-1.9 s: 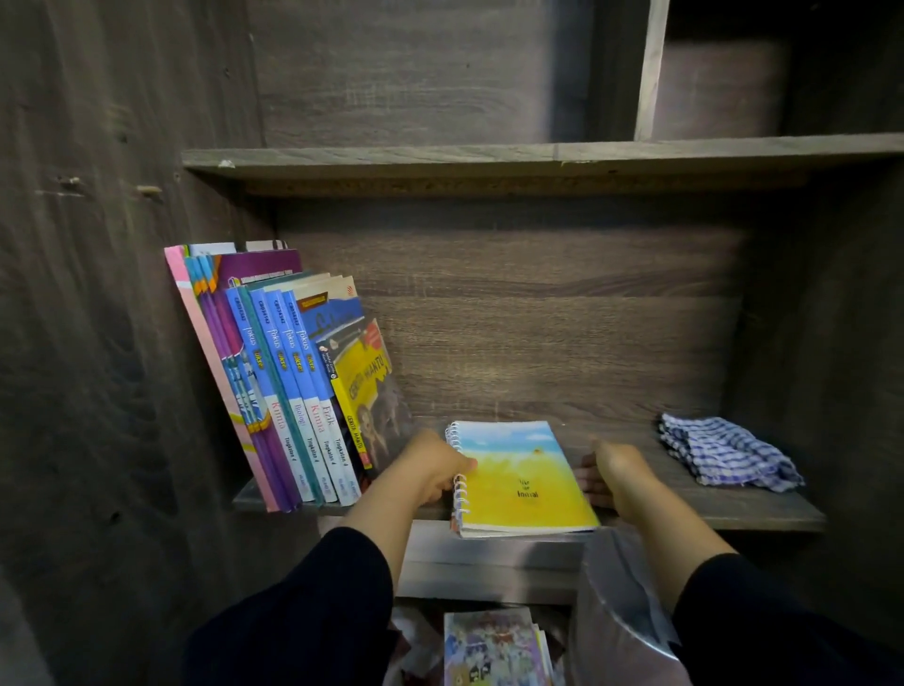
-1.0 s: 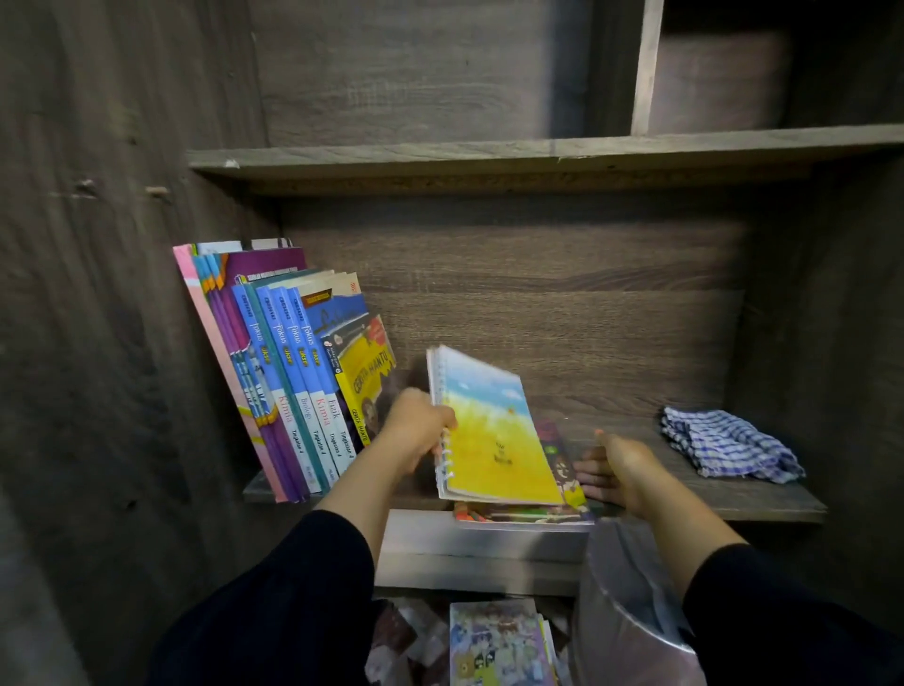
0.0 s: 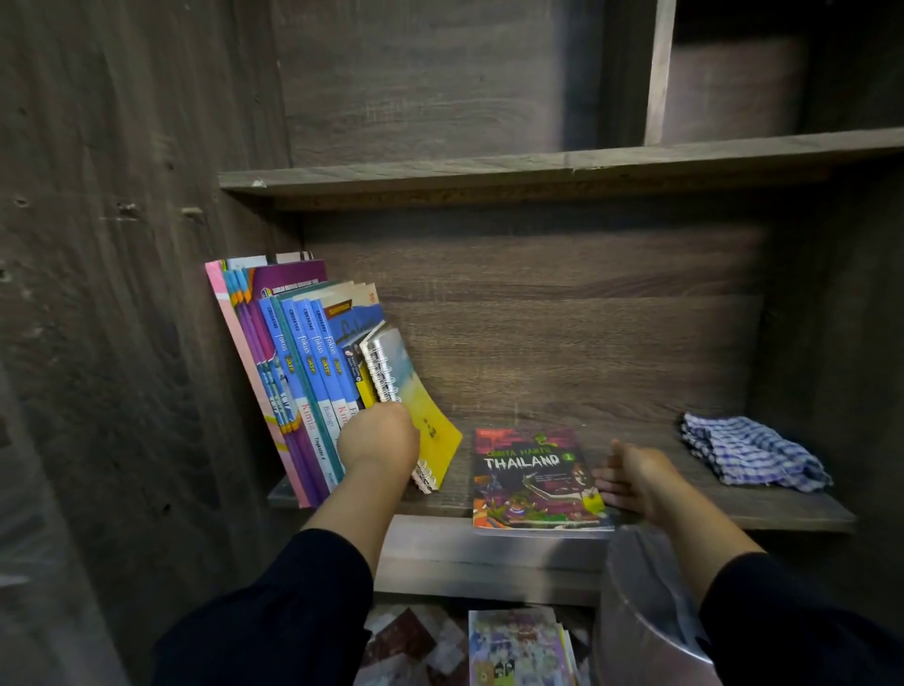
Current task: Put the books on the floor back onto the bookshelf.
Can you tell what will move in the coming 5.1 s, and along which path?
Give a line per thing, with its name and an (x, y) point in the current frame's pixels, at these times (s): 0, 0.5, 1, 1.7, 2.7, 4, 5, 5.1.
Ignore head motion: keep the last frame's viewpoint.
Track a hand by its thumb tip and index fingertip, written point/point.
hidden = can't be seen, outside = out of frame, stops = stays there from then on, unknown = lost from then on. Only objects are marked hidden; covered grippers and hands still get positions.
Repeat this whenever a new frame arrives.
yellow and blue spiral notebook: (414, 403) (411, 399) (397, 386) (382, 397) stops
dark Thailand comic book: (535, 480) (535, 480) (535, 480) (534, 465) (419, 386) (411, 390) stops
left hand: (402, 425)/(390, 429) (458, 473)/(462, 450) (442, 468)/(431, 457) (490, 455)/(490, 454) (460, 467)/(473, 443) (430, 480)/(422, 464) (436, 475)/(442, 444) (437, 478)/(444, 445)

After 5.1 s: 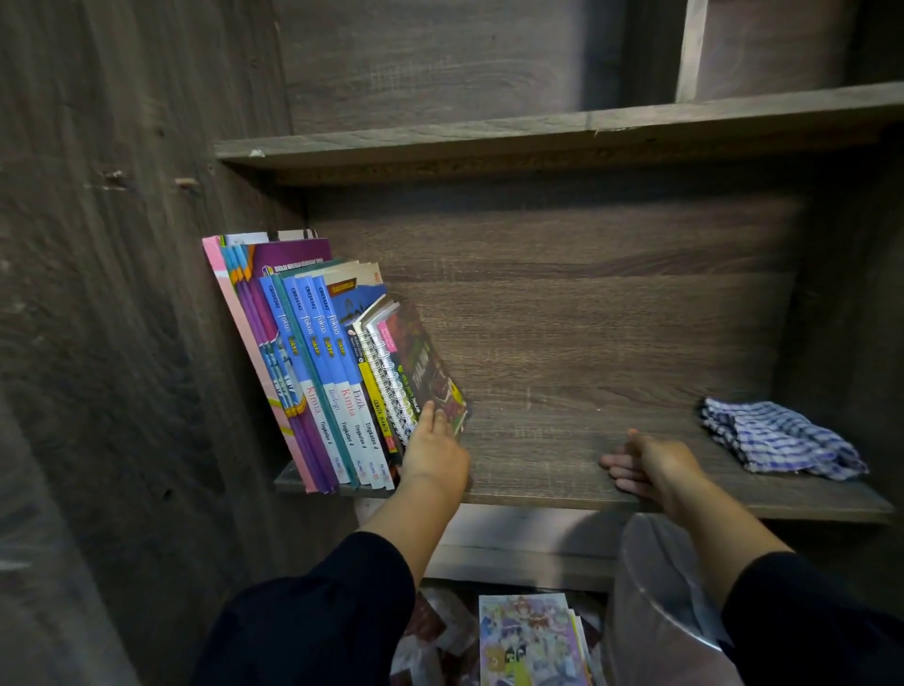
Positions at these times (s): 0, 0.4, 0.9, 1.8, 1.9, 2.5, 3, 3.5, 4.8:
pastel cartoon comic book: (530, 644) (530, 644) (530, 644) (530, 644) (530, 644) (530, 644) (522, 648) (525, 642) (576, 422)
left hand: (447, 463)/(454, 430) (457, 469)/(464, 437) (469, 439)/(468, 415) (471, 450)/(460, 442) (480, 450)/(473, 444) (487, 634)/(485, 618) (501, 685)/(498, 675) (499, 667)/(491, 608) (512, 431)/(517, 449)
right hand: (627, 430)/(610, 450) (629, 433)/(611, 453) (621, 426)/(607, 445) (546, 427)/(551, 448) (547, 437)/(544, 458) outside outside (571, 683)/(584, 637) (615, 440)/(611, 462)

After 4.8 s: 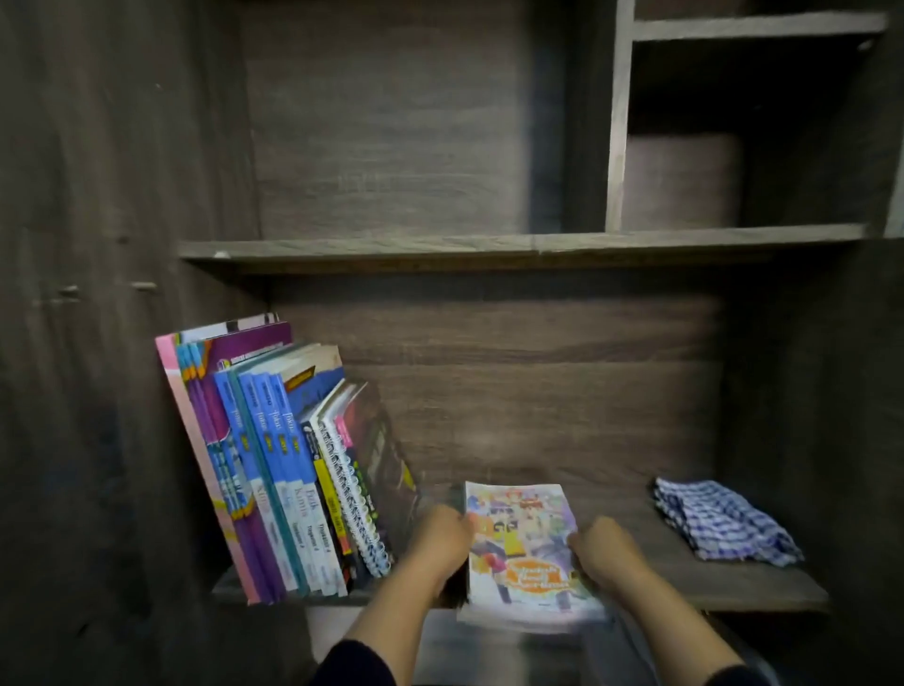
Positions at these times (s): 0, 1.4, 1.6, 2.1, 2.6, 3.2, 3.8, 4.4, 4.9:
pastel cartoon comic book: (525, 549) (409, 449) (401, 454) (396, 458) (374, 473) stops
red and black Cerita Hantu book: hidden (522, 556) (524, 557) (524, 558) (529, 557) (490, 476) (415, 455) (406, 455) (406, 454)
left hand: (472, 522)/(476, 542) (401, 491)/(387, 482) (394, 494)/(379, 481) (411, 506)/(406, 490) (477, 545)/(469, 537) (461, 467)/(456, 466) (421, 497)/(392, 463) (438, 562)/(432, 558) (426, 558)/(426, 547)
right hand: (572, 530)/(569, 553) (574, 556)/(570, 557) (574, 558)/(570, 559) (575, 555)/(569, 556) (579, 569)/(565, 557) (577, 543)/(578, 552) stops

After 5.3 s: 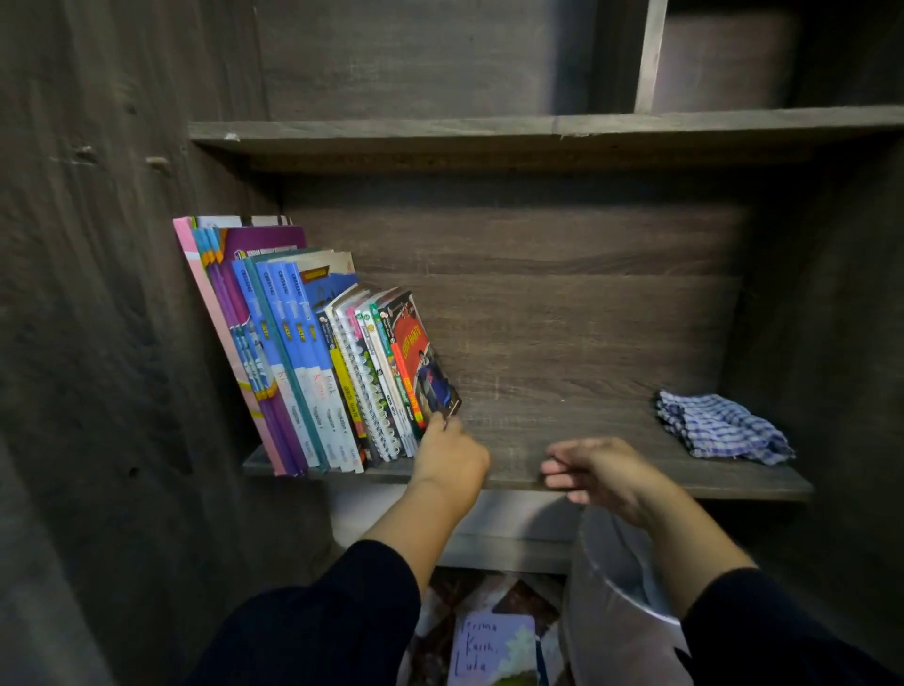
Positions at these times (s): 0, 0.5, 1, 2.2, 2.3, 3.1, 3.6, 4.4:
purple and green novel: (494, 653) (494, 653) (487, 684) (507, 648) (502, 645) (554, 446) (547, 398) (446, 343)
dark blue Oxford dictionary: hidden outside outside (511, 608) (507, 607) (531, 542) (551, 488) (540, 441)
left hand: (457, 456)/(459, 451) (458, 583)/(464, 573) (473, 669)/(470, 661) outside/(476, 653) outside/(475, 648) (526, 456)/(515, 451) (519, 395)/(519, 398) (463, 382)/(428, 377)
right hand: (559, 451)/(547, 453) (530, 637)/(529, 649) (500, 683)/outside (520, 671)/(522, 634) (518, 643)/(517, 622) (565, 449)/(555, 443) (563, 387)/(553, 414) (570, 389)/(556, 434)

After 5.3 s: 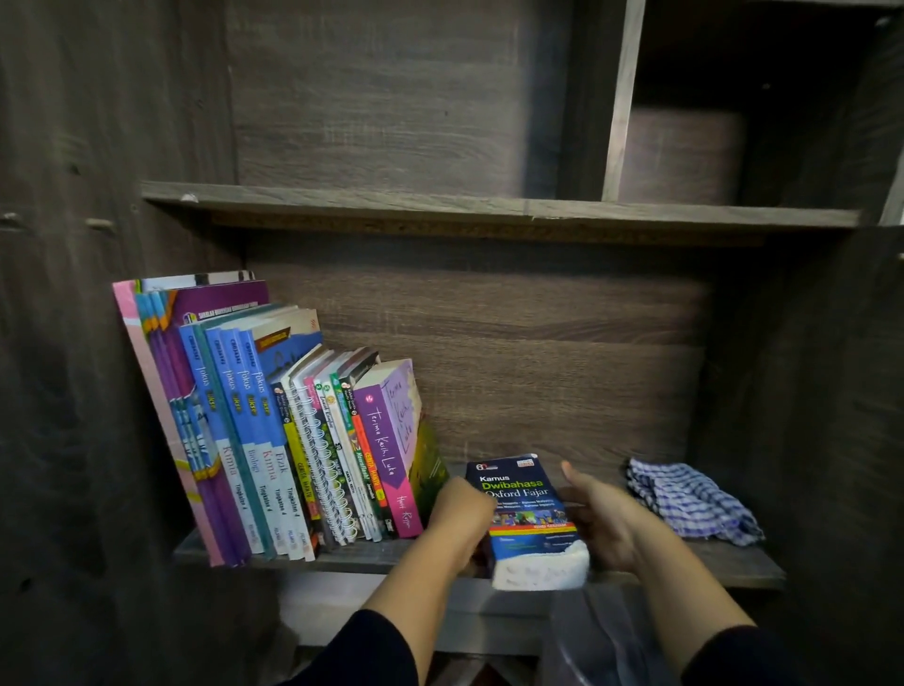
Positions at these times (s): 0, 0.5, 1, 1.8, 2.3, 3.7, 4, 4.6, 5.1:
dark blue Oxford dictionary: (525, 516) (486, 459) (435, 421) (444, 442) stops
blue and white checkered cloth: (692, 501) (692, 501) (692, 501) (692, 501) (667, 491) (524, 473) (516, 428) (508, 131) (497, 188)
left hand: (490, 506)/(493, 507) (482, 438)/(454, 428) (451, 492)/(459, 443) (521, 485)/(518, 469) (557, 499)/(565, 499) (481, 452)/(486, 448) (471, 434)/(476, 418) (464, 128)/(456, 118) (464, 184)/(454, 171)
right hand: (557, 467)/(539, 501) (552, 433)/(523, 448) (531, 464)/(512, 493) (600, 483)/(592, 484) (687, 507)/(680, 496) (563, 472)/(552, 452) (570, 423)/(551, 408) (571, 137)/(553, 112) (566, 180)/(548, 141)

